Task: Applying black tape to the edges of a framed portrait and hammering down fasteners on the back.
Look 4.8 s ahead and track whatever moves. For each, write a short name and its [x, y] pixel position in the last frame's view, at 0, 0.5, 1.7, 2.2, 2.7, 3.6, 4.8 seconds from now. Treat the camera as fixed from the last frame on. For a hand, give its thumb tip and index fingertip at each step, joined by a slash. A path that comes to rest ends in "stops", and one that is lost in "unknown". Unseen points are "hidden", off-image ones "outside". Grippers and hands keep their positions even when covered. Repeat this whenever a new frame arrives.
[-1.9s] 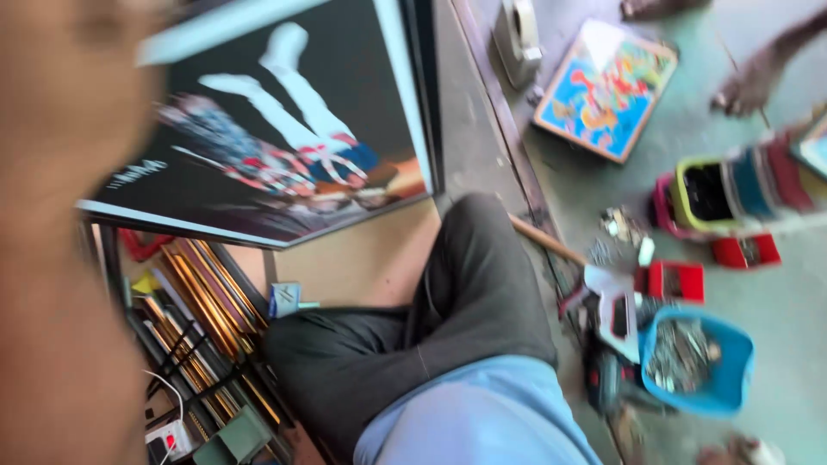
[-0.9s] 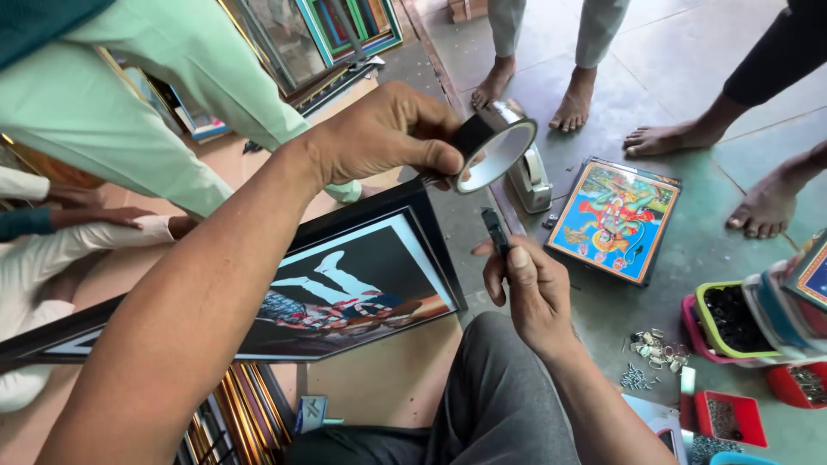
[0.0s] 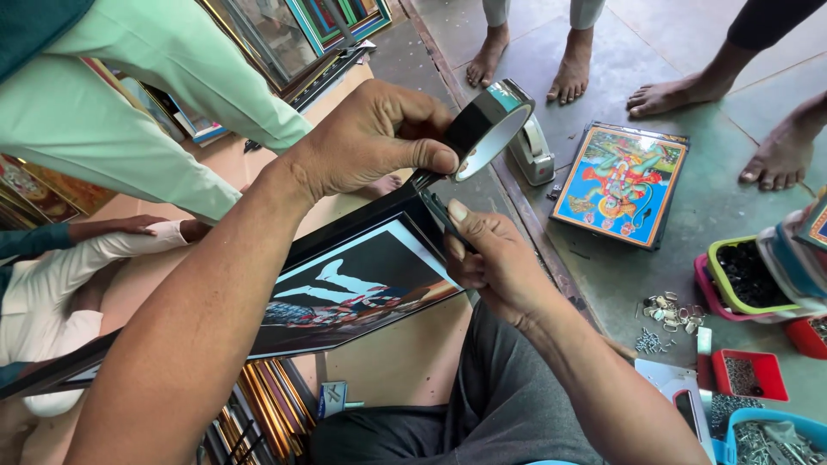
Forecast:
large black-framed portrait: [310, 287] [310, 287] [323, 264] hidden hidden [278, 233] [363, 357]
roll of black tape: [488, 129] [495, 143] [581, 262] stops
utility knife with red end: [443, 218] [512, 86] [611, 274] stops
dark crumpled cloth: hidden hidden hidden hidden [653, 297] [482, 91] [540, 236]
left hand: [453, 167]/[460, 152] [466, 146]/[483, 138] [237, 211]/[234, 196] unknown
right hand: [462, 205]/[467, 257] [515, 131]/[517, 121] unknown

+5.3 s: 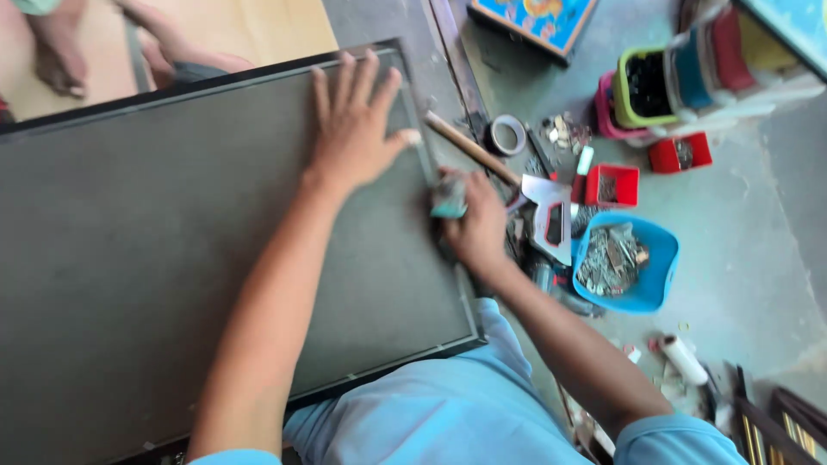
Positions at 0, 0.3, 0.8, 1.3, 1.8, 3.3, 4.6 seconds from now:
large black-framed portrait: [207, 252] [217, 269] [230, 266] [230, 266] [230, 266] [210, 198] [189, 209]
roll of black tape: [505, 134] [505, 134] [505, 134] [505, 134] [505, 134] [532, 160] [202, 327]
dark crumpled cloth: [448, 207] [505, 267] [526, 264] stops
wooden-handled hammer: [472, 149] [472, 149] [466, 131] [412, 98] [432, 127] [532, 310] [532, 310]
left hand: [413, 137]/[394, 72] [397, 112]/[363, 67] [400, 151]/[372, 78] [398, 150]/[360, 74] [399, 156]/[361, 83] [303, 282]/[272, 249] [203, 314]/[204, 316]
right hand: [451, 194]/[451, 172] [499, 263]/[497, 227] [487, 157]/[479, 133] [468, 129]/[453, 97] [458, 144]/[436, 114] [548, 151]/[558, 142] [315, 293]/[288, 286]

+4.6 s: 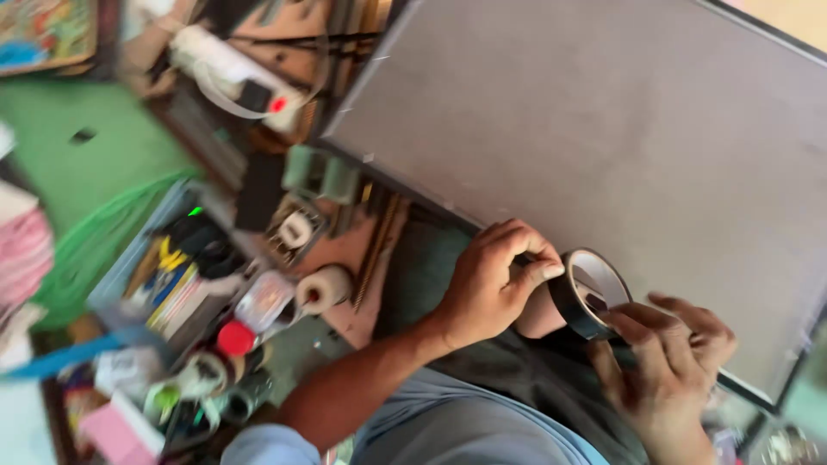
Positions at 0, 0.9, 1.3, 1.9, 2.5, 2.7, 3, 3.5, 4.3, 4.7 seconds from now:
roll of black tape: [591, 293] [618, 315] [600, 290] [597, 279] [591, 269] [586, 264] [587, 259] [814, 328] [787, 378] [788, 373]
left hand: [541, 248]/[533, 246] [306, 120]/[300, 117] [305, 117]/[305, 115] [309, 110]/[321, 113] [440, 236]/[412, 146] [553, 335]/[557, 243] [413, 189]/[372, 108] [505, 267]/[492, 186] [500, 278]/[492, 208] [495, 279]/[492, 213]
right hand: [601, 332]/[609, 312] [612, 299]/[612, 274] [591, 281]/[595, 267] [595, 285]/[606, 280] [594, 273]/[606, 275] [590, 267]/[602, 271] [594, 260]/[603, 265] [754, 329]/[767, 277] [770, 361]/[773, 361] [774, 359]/[777, 360]

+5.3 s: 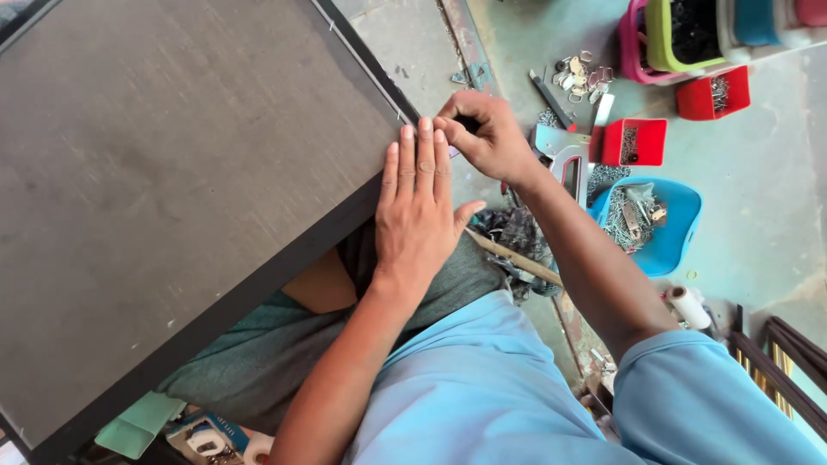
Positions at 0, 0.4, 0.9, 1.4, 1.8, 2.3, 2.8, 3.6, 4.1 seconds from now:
large black-framed portrait: [162, 168] [162, 168] [162, 168] [162, 168] [162, 168] [162, 168] [139, 203] [170, 181] [170, 181]
roll of black tape: [463, 127] [513, 122] [505, 130] [505, 128] [506, 126] [421, 55] [341, 78] [208, 289] [256, 273]
utility knife with red end: [552, 99] [552, 99] [554, 112] [588, 131] [492, 182] [490, 163] stops
left hand: [484, 206]/[435, 135] [482, 132]/[469, 102] [486, 160]/[496, 135] [483, 155]/[491, 132] [481, 154]/[493, 131] [437, 71]/[426, 47] [355, 127]/[342, 110] [119, 308]/[122, 308] [29, 393]/[35, 394]
right hand: [441, 126]/[446, 130] [502, 90]/[489, 81] [558, 112]/[573, 100] [598, 139]/[595, 130] [508, 204]/[495, 179] [465, 194]/[467, 160] [437, 173]/[440, 165] [225, 317]/[205, 280] [244, 266]/[227, 252]

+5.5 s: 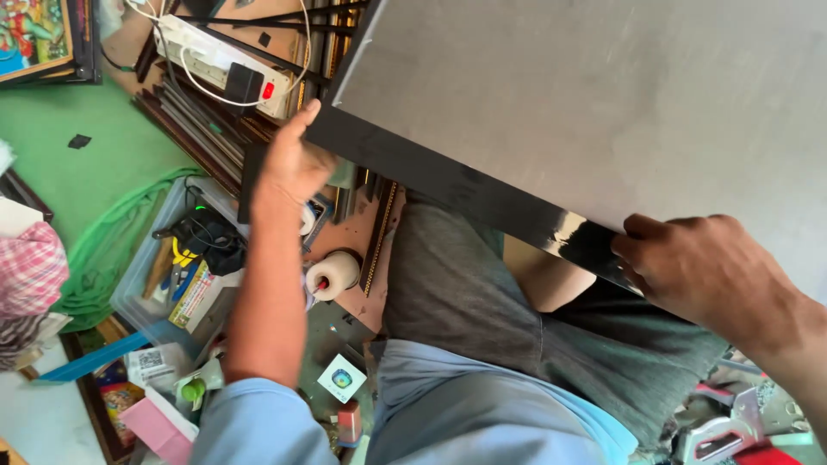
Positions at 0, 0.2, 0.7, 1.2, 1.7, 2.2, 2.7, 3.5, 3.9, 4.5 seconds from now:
roll of black tape: [628, 261] [625, 263] [625, 253] [689, 250] outside outside [821, 324] outside [795, 338] [795, 335]
utility knife with red end: [755, 354] [755, 354] [755, 354] [755, 354] [755, 354] [755, 354] [755, 354] [755, 354] [755, 354] [714, 339]
left hand: [312, 103]/[322, 105] [313, 105]/[327, 103] [507, 261]/[465, 152] [598, 306]/[604, 228] [599, 303]/[593, 231] [596, 308]/[596, 241] [729, 381]/[755, 293] outside [756, 325]/[786, 320] [764, 326]/[780, 319]
right hand: [636, 265]/[630, 256] [632, 264]/[625, 251] [627, 260]/[622, 247] [667, 265]/[678, 225] outside [826, 319]/outside [807, 310]/[805, 305] outside [725, 354]/[743, 340] [692, 343]/[705, 330]

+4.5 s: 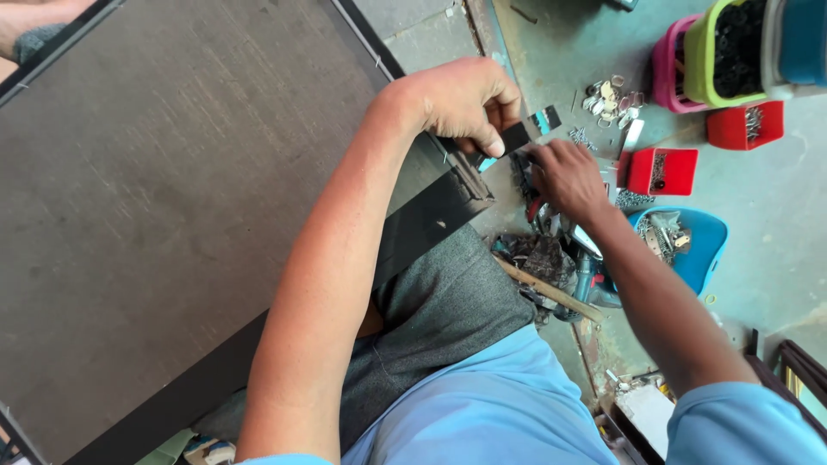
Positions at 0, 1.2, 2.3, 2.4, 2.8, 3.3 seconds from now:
large black-framed portrait: [187, 213] [187, 213] [139, 192] [163, 174] [177, 146] [202, 84]
roll of black tape: [527, 130] [529, 121] [429, 234] [357, 232] [95, 257] [23, 221]
utility knife with red end: [530, 163] [508, 204] [501, 167] stops
left hand: [499, 151]/[508, 129] [493, 147]/[506, 126] [417, 262]/[404, 250] [360, 277]/[343, 267] [141, 267]/[121, 274] [74, 251]/[49, 247]
right hand: [538, 170]/[533, 152] [513, 211]/[507, 194] [462, 263]/[464, 251] [439, 136]/[450, 127] [371, 43]/[402, 32] [393, 131]/[416, 109]

